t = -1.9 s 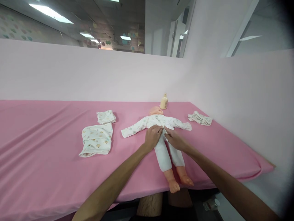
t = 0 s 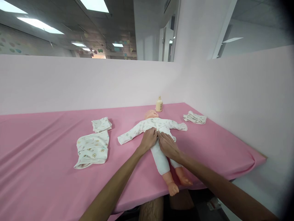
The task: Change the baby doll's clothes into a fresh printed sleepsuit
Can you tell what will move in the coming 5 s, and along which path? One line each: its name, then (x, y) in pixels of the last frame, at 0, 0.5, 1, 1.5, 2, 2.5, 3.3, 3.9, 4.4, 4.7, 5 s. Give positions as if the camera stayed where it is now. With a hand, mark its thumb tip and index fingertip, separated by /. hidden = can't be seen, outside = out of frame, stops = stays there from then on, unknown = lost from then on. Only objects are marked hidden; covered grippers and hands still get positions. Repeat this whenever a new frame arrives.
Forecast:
printed long-sleeved baby top: (155, 124) (155, 124) (156, 124) (158, 127) (159, 127) (159, 128) (159, 129) (158, 122) (157, 120) (157, 118) (157, 118)
left hand: (156, 131)/(155, 136) (155, 130)/(155, 134) (155, 131)/(155, 134) (157, 144)/(155, 137) (150, 143)/(148, 137) (149, 149)/(149, 137) (143, 140)/(144, 144) (142, 127)/(140, 129) (143, 125)/(144, 122) (141, 121)/(139, 122) (141, 121)/(139, 122)
right hand: (161, 139)/(157, 133) (161, 139)/(157, 131) (162, 136)/(157, 135) (178, 145)/(175, 142) (180, 137)/(180, 140) (175, 135)/(173, 139) (179, 140)/(177, 142) (172, 125)/(172, 125) (165, 120)/(164, 120) (166, 117)/(170, 121) (166, 118)/(167, 119)

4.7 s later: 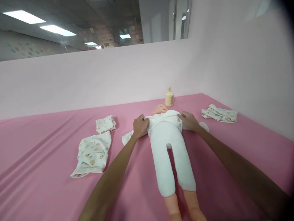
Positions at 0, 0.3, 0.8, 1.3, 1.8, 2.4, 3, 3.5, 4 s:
printed baby pants: (220, 114) (220, 114) (220, 114) (220, 114) (220, 114) (221, 112) (226, 102) (231, 159) (215, 153)
left hand: (146, 120)/(142, 122) (145, 120)/(143, 122) (152, 136)/(151, 119) (149, 128)/(153, 122) (149, 120)/(150, 119) (148, 119)/(147, 118) (174, 118)/(169, 108) (230, 98)/(212, 102) (159, 74)/(157, 87)
right hand: (178, 115)/(183, 120) (178, 116)/(180, 117) (180, 133)/(172, 115) (177, 127)/(176, 116) (179, 118)/(178, 115) (211, 118)/(209, 116) (245, 82)/(244, 91) (241, 111)/(238, 128) (268, 60)/(268, 73)

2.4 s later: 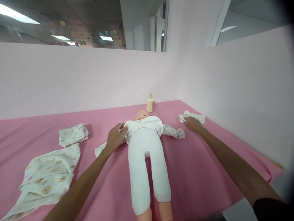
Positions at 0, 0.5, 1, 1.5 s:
printed baby pants: (193, 117) (195, 109) (199, 173) (186, 164)
left hand: (127, 127)/(127, 126) (152, 126)/(147, 115) (189, 111)/(179, 112) (127, 85)/(127, 97)
right hand: (186, 123)/(185, 121) (206, 94)/(206, 101) (197, 123)/(199, 135) (216, 80)/(217, 89)

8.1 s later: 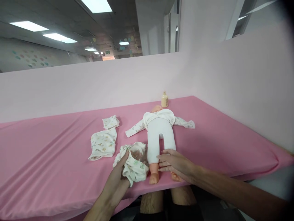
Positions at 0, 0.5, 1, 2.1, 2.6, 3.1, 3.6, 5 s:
baby doll: (160, 131) (157, 134) (157, 133) hidden (156, 134) (156, 133) (157, 133) (153, 132)
printed baby pants: (133, 162) (139, 180) (145, 176) (140, 174) (139, 171) (142, 167) (147, 164) (162, 194)
left hand: (132, 154)/(136, 150) (137, 161)/(143, 157) (141, 158)/(149, 153) (142, 158)/(150, 156) (144, 160)/(151, 155) unknown
right hand: (157, 156)/(158, 154) (148, 152)/(149, 153) (144, 152)/(148, 149) unknown

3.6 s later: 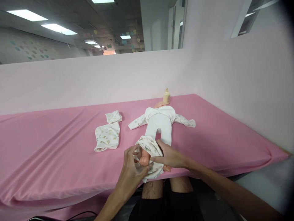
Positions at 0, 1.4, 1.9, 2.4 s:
printed baby pants: (151, 155) (163, 181) (156, 181) (151, 181)
left hand: (148, 164)/(138, 145) (134, 155)/(140, 147) (147, 182)/(156, 167) (139, 184)/(141, 172)

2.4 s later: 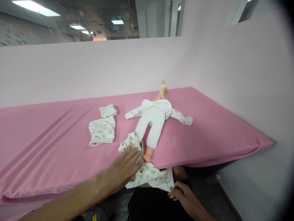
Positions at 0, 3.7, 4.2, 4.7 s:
printed baby pants: (148, 173) (154, 149) (156, 155) (157, 155)
right hand: (171, 186)/(173, 195) (189, 170)/(178, 157) (163, 175)/(156, 162) (169, 152)/(162, 144)

